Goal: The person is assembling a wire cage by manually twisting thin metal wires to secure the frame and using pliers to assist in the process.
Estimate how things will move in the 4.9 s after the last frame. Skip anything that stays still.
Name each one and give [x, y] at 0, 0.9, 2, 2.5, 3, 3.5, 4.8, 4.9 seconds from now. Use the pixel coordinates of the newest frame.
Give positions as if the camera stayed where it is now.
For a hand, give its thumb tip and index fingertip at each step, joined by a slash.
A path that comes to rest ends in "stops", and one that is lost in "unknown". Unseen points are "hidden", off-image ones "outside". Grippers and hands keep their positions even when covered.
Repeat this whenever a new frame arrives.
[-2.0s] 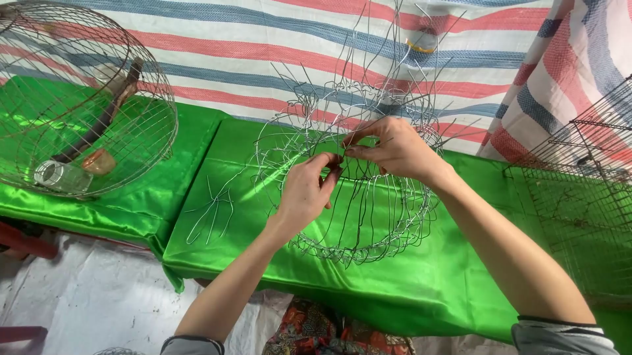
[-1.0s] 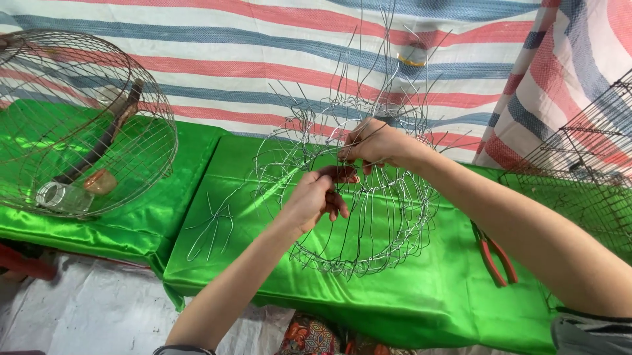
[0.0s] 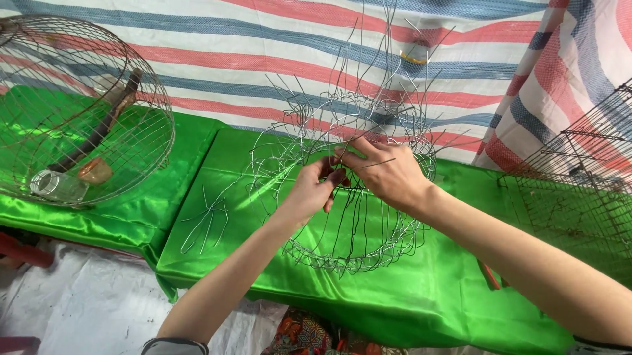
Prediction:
right hand: [362, 161]/[343, 156] [345, 164]/[343, 158] [348, 161]/[346, 158] [347, 168]/[347, 165] [360, 163]/[341, 145] [352, 162]/[346, 154] [352, 152]/[354, 167] [351, 156]/[353, 169]

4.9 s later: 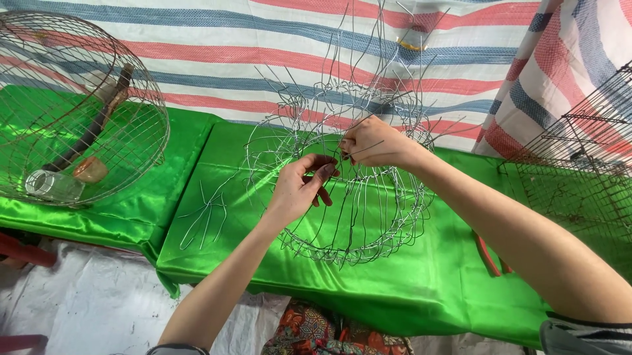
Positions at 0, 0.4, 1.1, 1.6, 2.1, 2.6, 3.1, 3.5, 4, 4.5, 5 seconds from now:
left hand: [332, 168]/[336, 165] [331, 167]/[337, 166] [322, 172]/[332, 160] [292, 161]/[291, 152] [291, 173]/[283, 167] [285, 167]/[253, 147] [310, 180]/[278, 143] [307, 175]/[274, 139] [289, 161]/[289, 159] [308, 184]/[307, 179] [323, 173]/[326, 170]
right hand: [348, 147]/[351, 160] [345, 144]/[353, 154] [389, 136]/[374, 137] [430, 186]/[435, 192] [426, 161]/[426, 161] [424, 168]/[451, 136] [382, 148]/[420, 111] [383, 143]/[420, 106] [442, 162]/[453, 156] [329, 167]/[330, 152] [335, 156]/[332, 155]

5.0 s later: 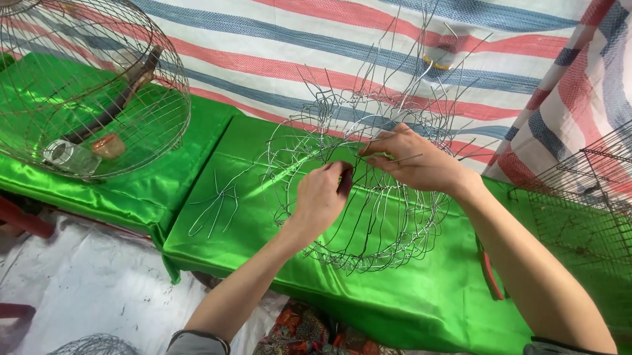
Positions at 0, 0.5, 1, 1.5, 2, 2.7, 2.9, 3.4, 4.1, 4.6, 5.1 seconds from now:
left hand: [347, 176]/[350, 174] [351, 176]/[356, 163] [354, 168]/[361, 159] [334, 180]/[350, 175] [335, 183]/[352, 178] [349, 166]/[360, 161] [352, 164]/[355, 157] [353, 166]/[355, 154] [349, 168]/[352, 155] [348, 170]/[352, 153] [350, 169]/[356, 149]
right hand: [365, 161]/[361, 159] [367, 142]/[368, 150] [357, 137]/[359, 147] [363, 140]/[360, 154] [362, 141]/[359, 156] [366, 138]/[369, 149] [366, 139]/[369, 153] [361, 138]/[369, 152] [381, 113]/[387, 103] [374, 116]/[384, 104] [380, 113]/[376, 109]

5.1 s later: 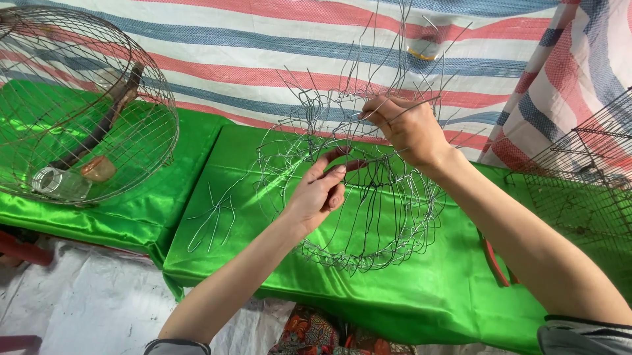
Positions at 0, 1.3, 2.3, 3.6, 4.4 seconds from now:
right hand: [367, 113]/[363, 110] [358, 145]/[362, 137] [352, 188]/[359, 183] [357, 159]/[350, 164] [357, 162]/[354, 177]

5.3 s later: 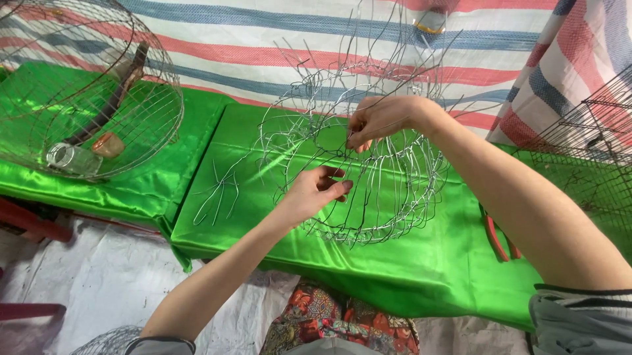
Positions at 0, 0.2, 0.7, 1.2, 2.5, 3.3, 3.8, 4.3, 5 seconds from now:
left hand: [352, 186]/[345, 176] [354, 192]/[353, 181] [346, 196]/[349, 190] [330, 174]/[348, 169] [350, 187]/[352, 175] [350, 180]/[356, 179] [348, 179]/[349, 180] [355, 179]/[349, 171] [331, 154]/[349, 168]
right hand: [344, 147]/[351, 150] [350, 144]/[356, 149] [347, 136]/[357, 149] [344, 144]/[355, 153] [344, 137]/[354, 147] [346, 137]/[356, 151] [342, 147]/[351, 150] [343, 137]/[346, 141] [346, 131]/[345, 141]

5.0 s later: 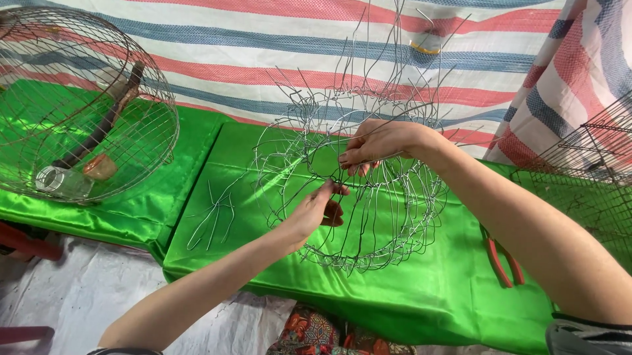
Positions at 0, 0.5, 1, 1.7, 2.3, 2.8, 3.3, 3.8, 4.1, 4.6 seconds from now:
unfinished silver wire cage frame: [350, 177] [350, 178] [347, 178] [348, 178] [347, 178] [350, 176] [361, 181] [367, 180] stops
left hand: [329, 182]/[347, 195] [329, 176]/[350, 197] [329, 173]/[346, 199] [331, 176]/[348, 191] [332, 179]/[345, 193] [326, 179]/[346, 202] [319, 214]/[324, 209] [378, 194]/[400, 146] [366, 168]/[373, 155] [366, 165]/[373, 157]
right hand: [344, 160]/[344, 169] [342, 160]/[342, 172] [340, 161]/[344, 172] [340, 159]/[340, 173] [340, 160]/[341, 172] [355, 137]/[347, 143] [457, 205]/[442, 196] [428, 205]/[427, 208] [435, 219]/[435, 226] [416, 212]/[413, 187]

